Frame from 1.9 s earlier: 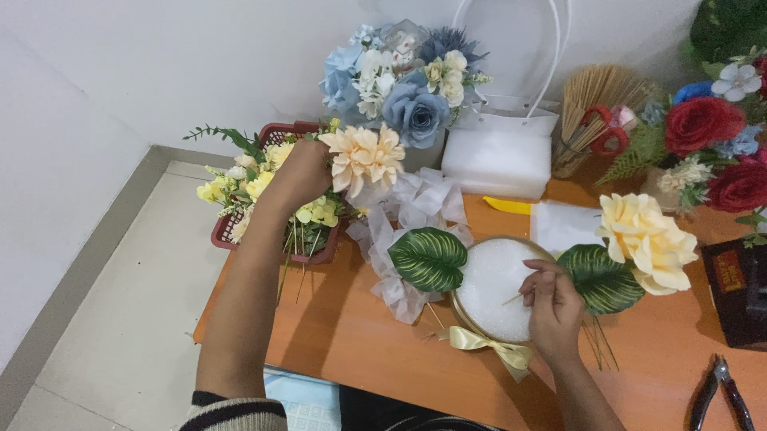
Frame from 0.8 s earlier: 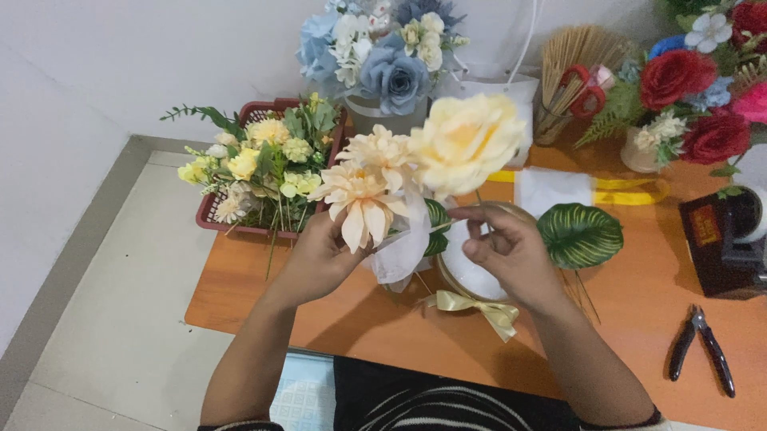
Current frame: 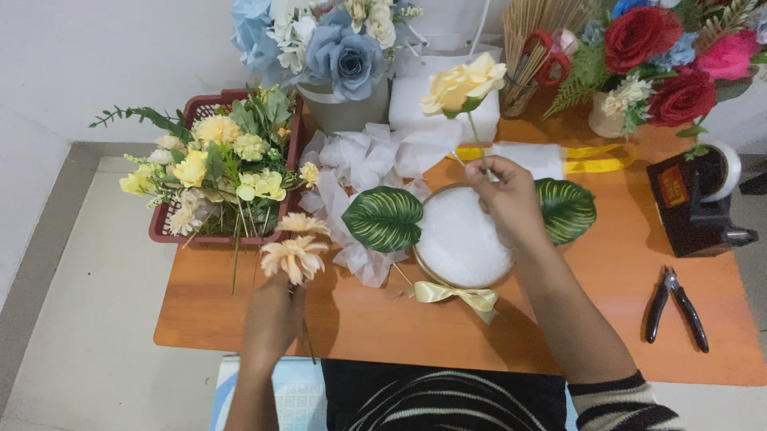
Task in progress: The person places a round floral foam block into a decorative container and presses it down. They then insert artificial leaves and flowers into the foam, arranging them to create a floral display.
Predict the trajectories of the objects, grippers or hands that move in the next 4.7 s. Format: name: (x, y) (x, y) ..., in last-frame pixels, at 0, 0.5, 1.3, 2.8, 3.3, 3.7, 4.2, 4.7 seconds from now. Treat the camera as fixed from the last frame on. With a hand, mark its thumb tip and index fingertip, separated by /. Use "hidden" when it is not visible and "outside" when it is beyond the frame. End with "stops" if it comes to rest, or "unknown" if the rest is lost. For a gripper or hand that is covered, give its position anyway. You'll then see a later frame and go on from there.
pale yellow rose stem: (464, 89) (441, 105) (371, 144) (364, 174) stops
green striped leaf: (383, 218) (383, 218) (383, 218) (380, 223) (406, 182) (446, 157) (451, 143) (451, 143)
white tulle pick: hidden hidden (344, 228) (397, 289) (401, 269) (342, 225) (399, 226) (409, 249)
left hand: (302, 285)/(295, 285) (321, 259)/(304, 259) (380, 249)/(378, 242) (409, 290)/(410, 268) (405, 273)/(409, 253) (374, 240)/(368, 222) (418, 239)/(415, 234) (424, 263)/(418, 251)
right hand: (468, 167)/(470, 172) (454, 184)/(454, 182) (429, 158)/(421, 161) (426, 220)/(425, 219) (428, 193)/(448, 184) (482, 168)/(478, 164) (428, 248)/(424, 243) (435, 263)/(436, 264)

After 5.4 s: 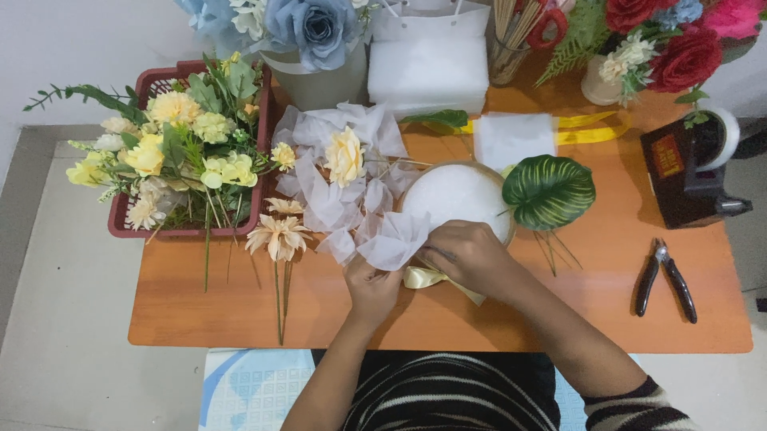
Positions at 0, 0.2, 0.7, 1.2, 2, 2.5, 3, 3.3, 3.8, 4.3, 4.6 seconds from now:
white tulle pick: (393, 241) (393, 239) (402, 239) (371, 244) (395, 253) (398, 245) (401, 249) (402, 249) (406, 254) (409, 256) (407, 249)
left hand: (397, 252)/(398, 256) (406, 249)/(405, 246) (414, 251)/(411, 240) (405, 251)/(397, 241) (406, 257)/(402, 272) (414, 253)/(407, 249) (402, 244)/(410, 241) (413, 248)/(411, 244) (412, 250)/(412, 247) (414, 250)/(417, 242) (402, 244)/(406, 236)
right hand: (425, 248)/(426, 254) (429, 246)/(426, 254) (429, 244)/(432, 252) (430, 241)/(419, 237) (434, 246)/(424, 253) (433, 244)/(425, 249) (432, 240)/(420, 248) (428, 236)/(418, 247) (430, 234)/(420, 245) (431, 247)/(426, 253) (425, 282)/(420, 221)

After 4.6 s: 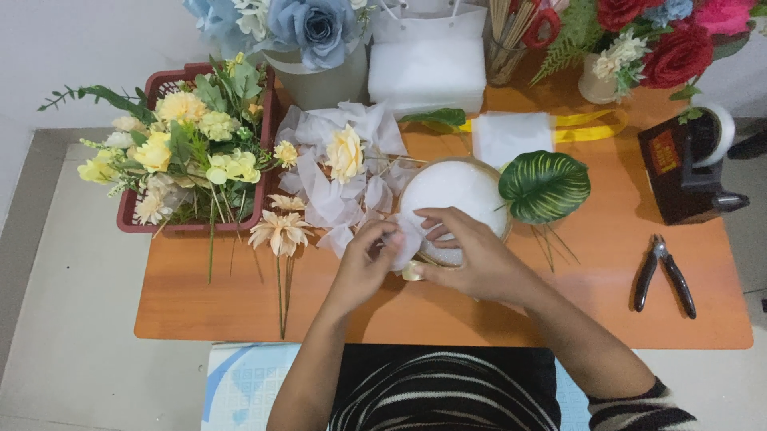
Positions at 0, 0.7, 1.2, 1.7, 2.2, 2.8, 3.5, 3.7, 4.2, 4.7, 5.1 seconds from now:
white tulle pick: hidden hidden hidden hidden hidden hidden (402, 229) (404, 216) (396, 208) (413, 219) (423, 222)
left hand: (400, 237)/(405, 230) (378, 238)/(374, 218) (394, 247)/(400, 245) (399, 243)/(381, 223) (395, 247)/(395, 239) (304, 197)/(298, 201) (378, 227)/(373, 240) (390, 223)/(369, 209) (401, 223)/(407, 220) (440, 263)/(422, 194) (418, 306)/(421, 199)
right hand: (422, 272)/(418, 213) (402, 251)/(409, 251) (430, 249)/(412, 244) (422, 256)/(403, 226) (424, 259)/(417, 218) (432, 207)/(424, 202) (439, 225)/(434, 241) (431, 214)/(422, 217) (425, 214)/(418, 220) (426, 218)/(423, 231) (434, 216)/(433, 228)

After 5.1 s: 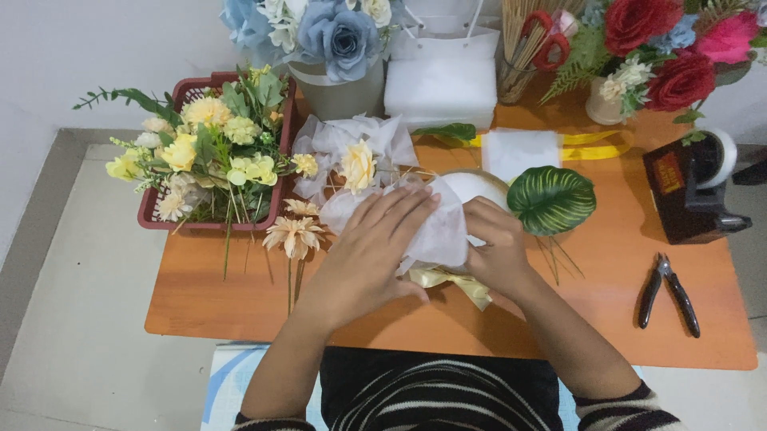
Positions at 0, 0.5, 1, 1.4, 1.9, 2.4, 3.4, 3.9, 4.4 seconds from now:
white tulle pick: (434, 225) (428, 223) (425, 174) (401, 201) (398, 205) (383, 219) (384, 228) (394, 225) (382, 207)
left hand: (426, 305)/(433, 202) (423, 234)/(438, 223) (416, 231)/(396, 215) (405, 236)/(407, 226) (419, 250)/(408, 270) (414, 251)/(406, 225) (403, 247)/(387, 219) (397, 232)/(395, 219) (399, 223)/(397, 206)
right hand: (444, 220)/(443, 232) (438, 232)/(439, 240) (439, 205)/(434, 192) (413, 214)/(414, 211) (420, 214)/(413, 216) (409, 218)/(402, 221) (425, 220)/(399, 217) (422, 222)/(410, 230) (430, 216)/(418, 207)

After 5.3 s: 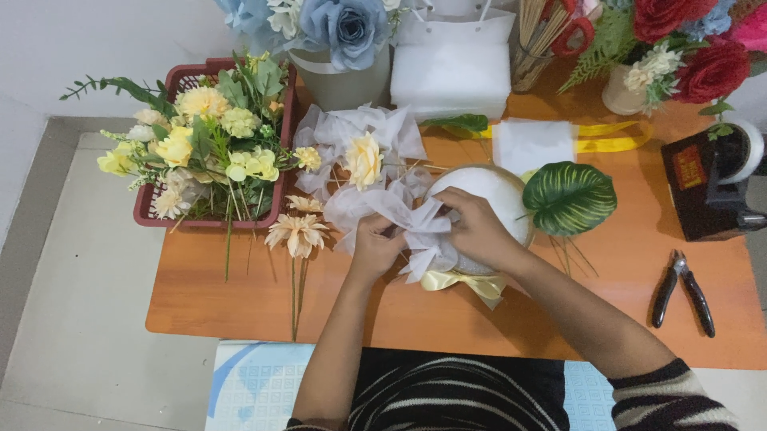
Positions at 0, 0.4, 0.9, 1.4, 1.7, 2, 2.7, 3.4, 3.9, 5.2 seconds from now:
white tulle pick: (401, 212) (407, 215) (409, 216) (414, 215) (412, 215) (416, 221) (419, 222) (410, 223) (410, 227) (409, 236)
left hand: (418, 230)/(417, 215) (417, 230)/(418, 212) (415, 226)/(417, 212) (419, 227)/(420, 219) (416, 232)/(418, 218) (410, 236)/(411, 222) (416, 233)/(417, 234) (394, 221)/(377, 198) (365, 227)/(349, 214) (411, 243)/(414, 223)
right hand: (435, 228)/(422, 212) (429, 231)/(427, 229) (433, 233)/(430, 226) (435, 235)/(431, 225) (434, 232)/(430, 225) (432, 234)/(434, 229) (429, 234)/(431, 230) (440, 226)/(440, 201) (436, 227)/(437, 200) (440, 259)/(413, 224)

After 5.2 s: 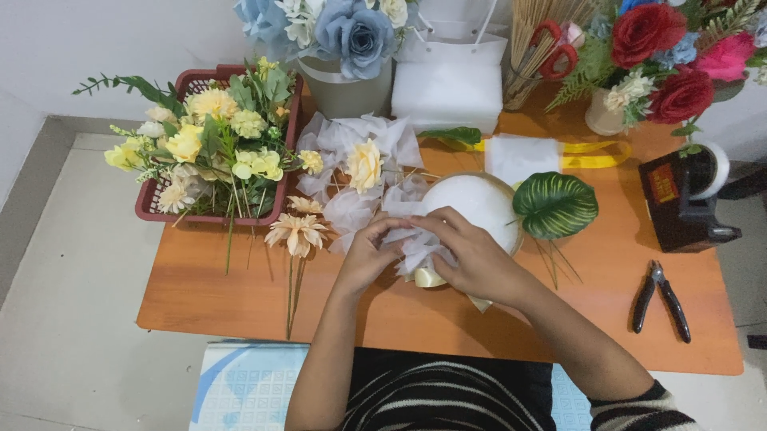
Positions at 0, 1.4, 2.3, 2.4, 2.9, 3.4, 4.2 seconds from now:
pale yellow rose stem: (363, 164) (357, 139) (168, 250) (198, 239) (200, 247) stops
white tulle pick: hidden hidden (347, 209) (347, 209) (347, 209) (355, 206) (319, 198)
left hand: (409, 244)/(412, 225) (360, 164)/(352, 157) (143, 264)/(147, 257) (167, 251)/(171, 246) (116, 285)/(97, 261) (342, 226)/(351, 217) (311, 200)/(317, 200)
right hand: (437, 256)/(413, 222) (449, 200)/(446, 196) (449, 207)/(443, 198) (451, 208)/(445, 197) (456, 201)/(450, 193) (458, 203)/(451, 194) (464, 196)/(456, 189)

